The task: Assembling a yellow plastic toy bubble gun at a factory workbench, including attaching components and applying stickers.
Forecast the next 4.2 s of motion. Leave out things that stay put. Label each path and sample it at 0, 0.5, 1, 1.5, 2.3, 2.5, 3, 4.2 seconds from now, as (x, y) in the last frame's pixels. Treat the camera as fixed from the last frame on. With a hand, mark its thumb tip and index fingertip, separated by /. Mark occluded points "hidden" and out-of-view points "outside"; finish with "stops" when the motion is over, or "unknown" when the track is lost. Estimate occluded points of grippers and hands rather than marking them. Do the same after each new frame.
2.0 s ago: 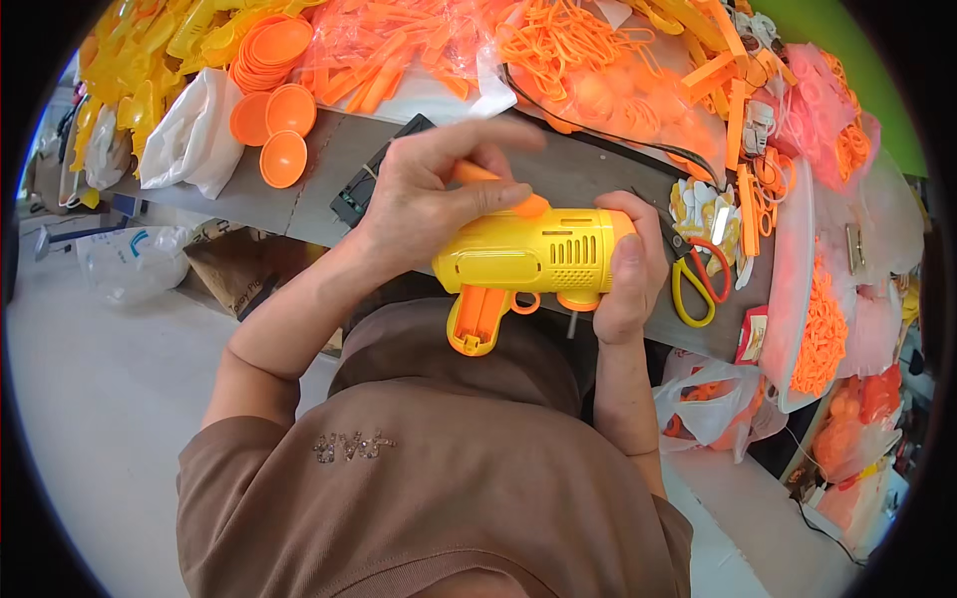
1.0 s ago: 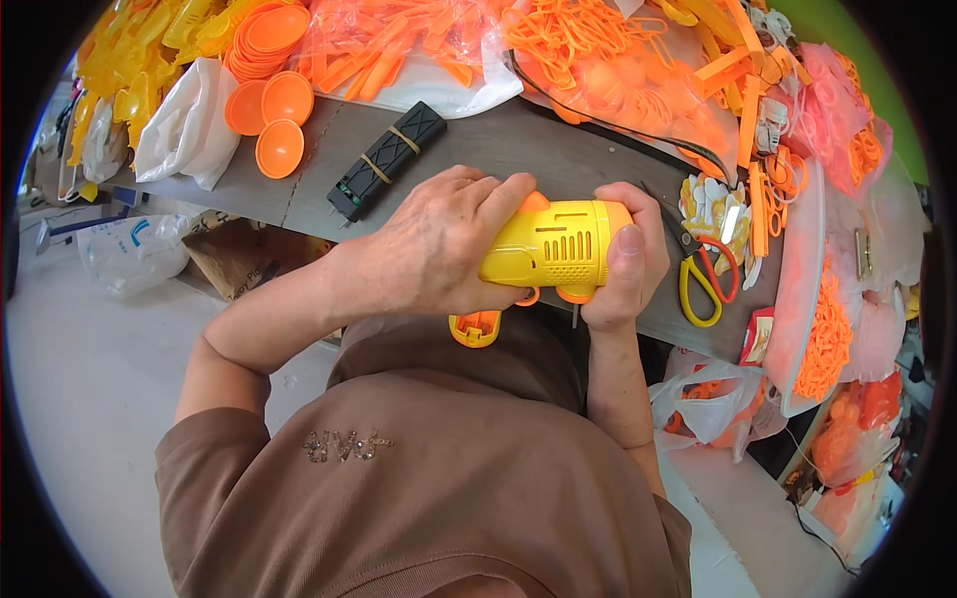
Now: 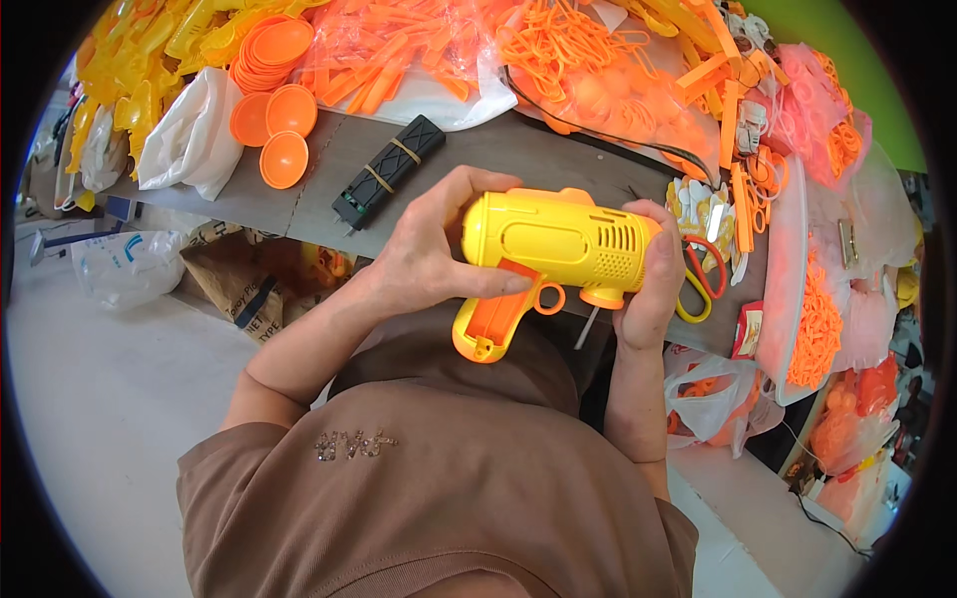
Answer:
yellow toy bubble gun: (550, 245) (569, 244) (581, 248) (554, 279) (497, 411) (546, 284) (547, 234) (550, 220)
orange plastic sight strip: (556, 194) (579, 196) (610, 194) (568, 232) (504, 397) (538, 239) (549, 190) (545, 177)
round orange end cap: (283, 158) (289, 160) (361, 164) (470, 253) (414, 397) (444, 277) (472, 222) (479, 220)
left hand: (527, 285)/(514, 188) (287, 154)/(262, 147) (353, 160)/(348, 138) (496, 286)/(517, 207) (510, 322)/(545, 342) (476, 157)/(544, 206) (533, 270)/(521, 183) (531, 251)/(515, 173)
right hand: (661, 237)/(627, 209) (680, 245)/(647, 212) (701, 284)/(676, 229) (664, 327)/(655, 257) (567, 464)/(577, 418) (660, 292)/(650, 236) (649, 216)/(623, 201) (602, 72)/(608, 64)

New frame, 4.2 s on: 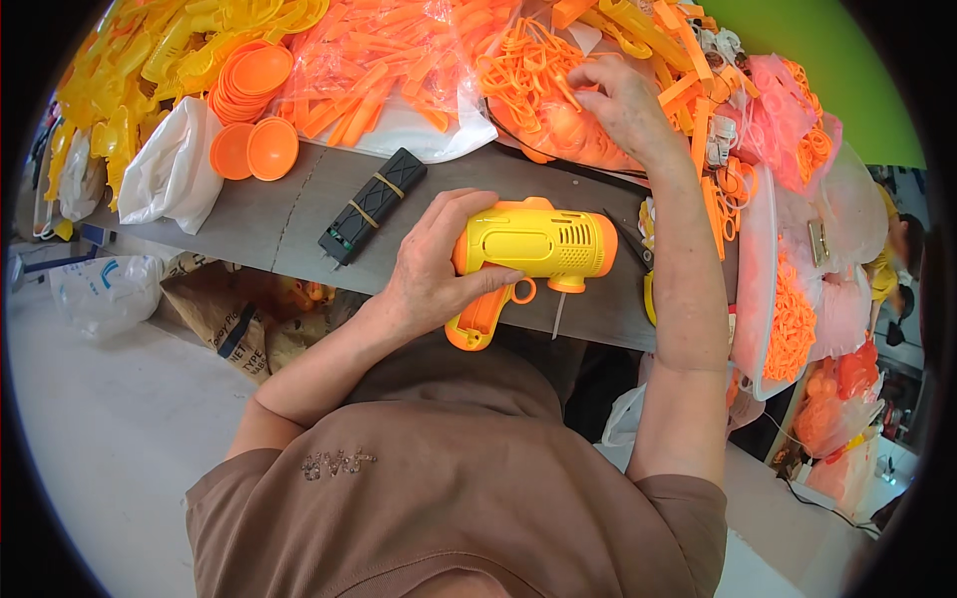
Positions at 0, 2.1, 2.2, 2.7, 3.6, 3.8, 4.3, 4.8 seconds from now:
round orange end cap: (461, 250) (447, 220) stops
yellow Bubble sticker: hidden hidden hidden (674, 216) (653, 192) (621, 194) (598, 201) (634, 219)
yellow Bubble sticker with white backing: hidden hidden hidden hidden hidden (602, 190) (558, 240) (566, 297)
left hand: (512, 275)/(494, 201) (475, 243)/(459, 162) (473, 244)/(457, 160) (503, 266)/(500, 178) (657, 160)/(640, 164) (616, 160)/(585, 166) (585, 200)/(545, 215) (582, 268)/(548, 274)
right hand: (574, 94)/(580, 85) (679, 226)/(695, 219) (676, 225)/(692, 220) (672, 222)/(683, 218) (675, 186)/(666, 165) (636, 206)/(623, 186) (625, 202)/(614, 192) (631, 236)/(622, 211)

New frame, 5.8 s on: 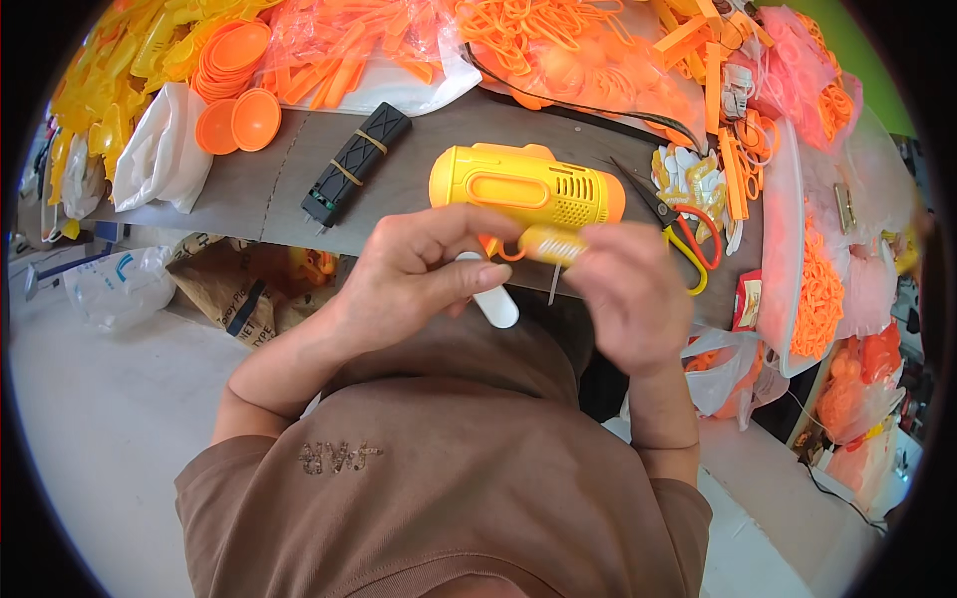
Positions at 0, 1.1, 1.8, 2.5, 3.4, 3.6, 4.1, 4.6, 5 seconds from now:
yellow toy bubble gun: (520, 190) (512, 208) (502, 208) (508, 207) (527, 196) (563, 202) (553, 213) stops
orange plastic sight strip: (514, 149) (519, 161) (517, 162) (519, 166) (553, 158) (561, 156) (558, 168) stops
orange oval trim ring: (507, 190) (517, 203) (509, 206) (509, 210) hidden hidden hidden hidden hidden
yellow Bubble sticker: (555, 245) (526, 206) (515, 209) (516, 215) hidden hidden hidden hidden hidden
yellow Bubble sticker with white backing: (490, 296) hidden hidden hidden (447, 232) (381, 212) hidden hidden hidden
orange oval trim ring: hidden hidden hidden hidden hidden hidden (561, 67) (586, 212) (569, 216)
left hand: (507, 268)/(505, 269) (453, 290)/(432, 263) (453, 284)/(430, 258) (453, 277)/(431, 261) (421, 216)/(415, 231) (345, 193)/(353, 218) (524, 265)/(505, 240) (519, 275)/(494, 255) (516, 279)/(495, 258)
right hand: (576, 267)/(592, 248) (549, 223)/(555, 177) (527, 229)/(540, 187) (538, 249)/(540, 206) (516, 215)/(515, 160) (441, 213)/(431, 185) (554, 41)/(571, 41) (605, 230)/(604, 184) (594, 241)/(580, 202)

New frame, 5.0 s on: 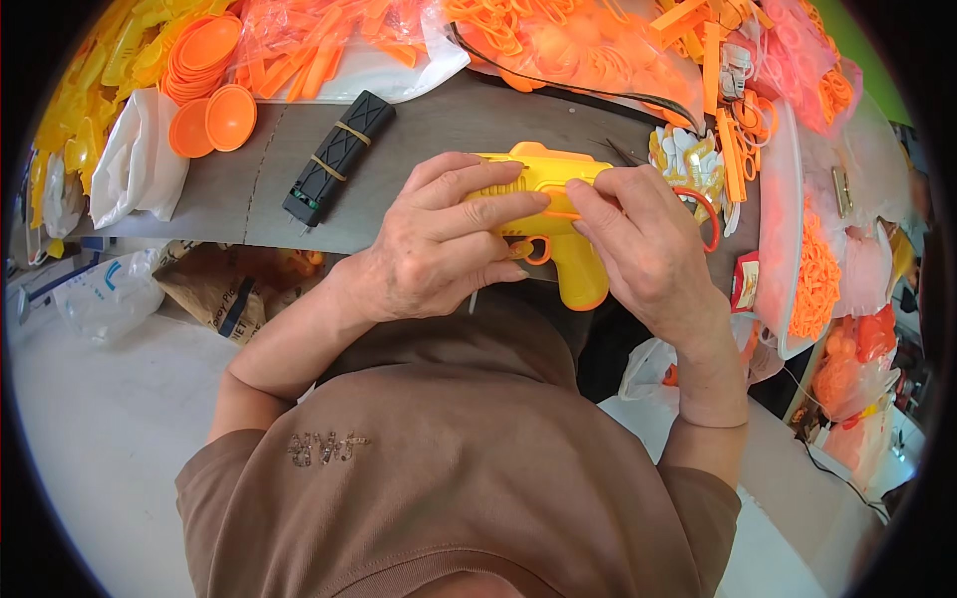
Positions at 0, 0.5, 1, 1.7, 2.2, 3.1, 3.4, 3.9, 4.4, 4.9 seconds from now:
yellow toy bubble gun: (544, 202) (546, 205) (559, 202) (559, 202) (563, 207) (551, 207) (551, 208) (549, 202) stops
yellow Bubble sticker with white backing: hidden (531, 222) (573, 254) (557, 267) (633, 235) (578, 217) (574, 218) (574, 211) stops
left hand: (511, 270)/(489, 249) (526, 214)/(501, 220) (538, 278)/(528, 227) (524, 251)/(537, 193) (523, 248)/(551, 194) (499, 253)/(545, 215) (498, 249)/(546, 213) (489, 238)/(554, 210) stops
right hand: (591, 227)/(577, 189) (570, 247)/(597, 189) (559, 267)/(584, 241) (569, 291)/(627, 256) (631, 255)/(659, 239) (594, 229)/(625, 185) (586, 229)/(620, 182) (595, 230)/(608, 189) (585, 225)/(600, 192) (582, 228)/(600, 196)

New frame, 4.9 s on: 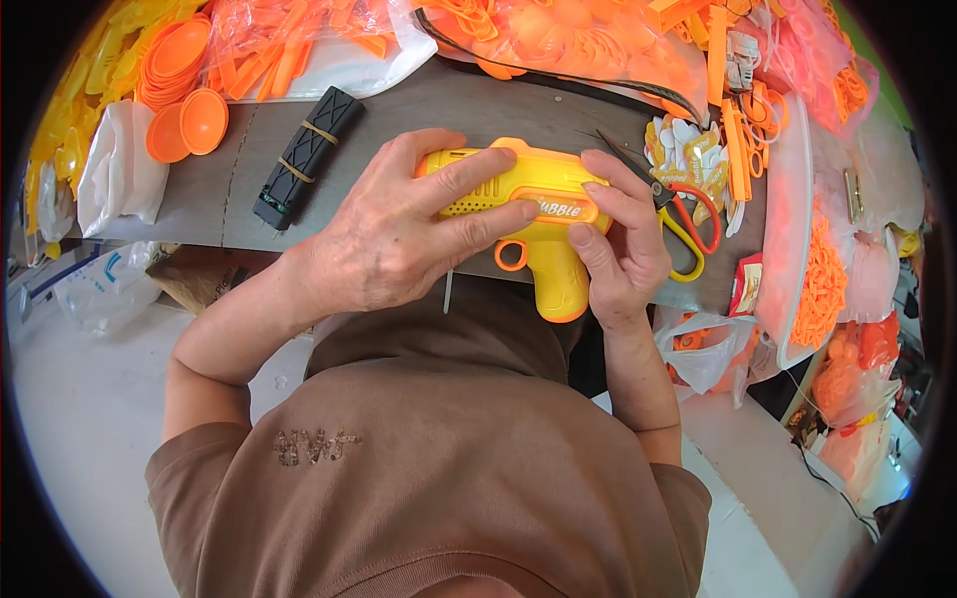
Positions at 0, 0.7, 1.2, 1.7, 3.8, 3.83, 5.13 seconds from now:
yellow toy bubble gun: (523, 197) (525, 192) (527, 188) (529, 191) (275, 321) (269, 316) hidden
left hand: (468, 242)/(529, 210) (470, 237)/(540, 206) (470, 238)/(545, 198) unknown
right hand: (565, 228)/(586, 194) (573, 222)/(587, 185) (589, 212)/(592, 182) (592, 205)/(599, 163) (316, 333)/(279, 289) (321, 336)/(282, 294) (427, 241)/(431, 224)

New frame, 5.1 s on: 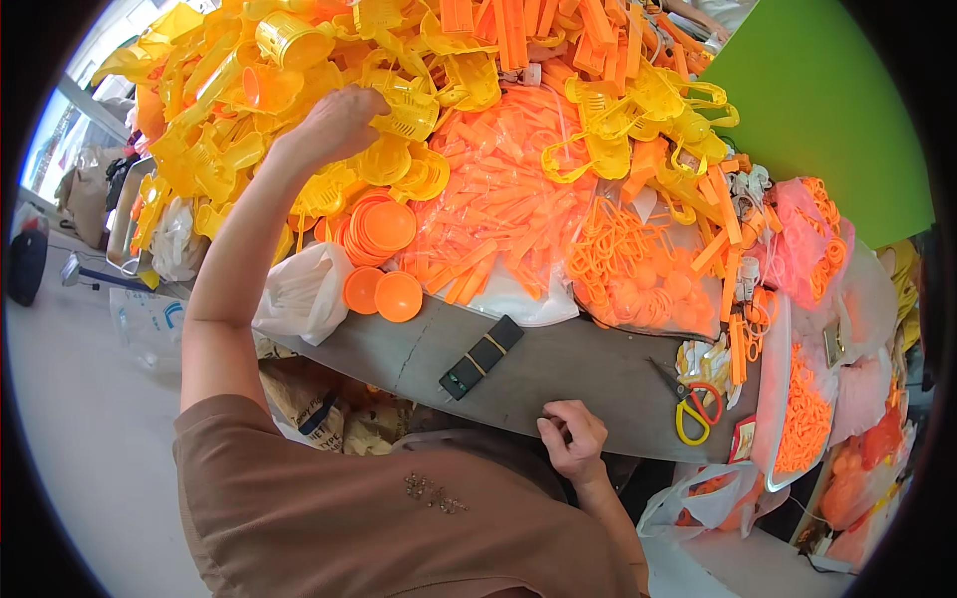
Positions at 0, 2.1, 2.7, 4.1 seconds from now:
yellow gun shell half: (398, 108) (590, 359) stops
white motor unit with tube and wires: hidden (754, 277) (766, 271) (694, 214)
left hand: (372, 124)/(380, 106) (549, 408)/(566, 373) (556, 399)/(568, 355) (687, 225)/(686, 226)
right hand: (541, 418)/(549, 409) (708, 301)/(712, 289) (755, 268)/(767, 255) (664, 284)/(663, 247)

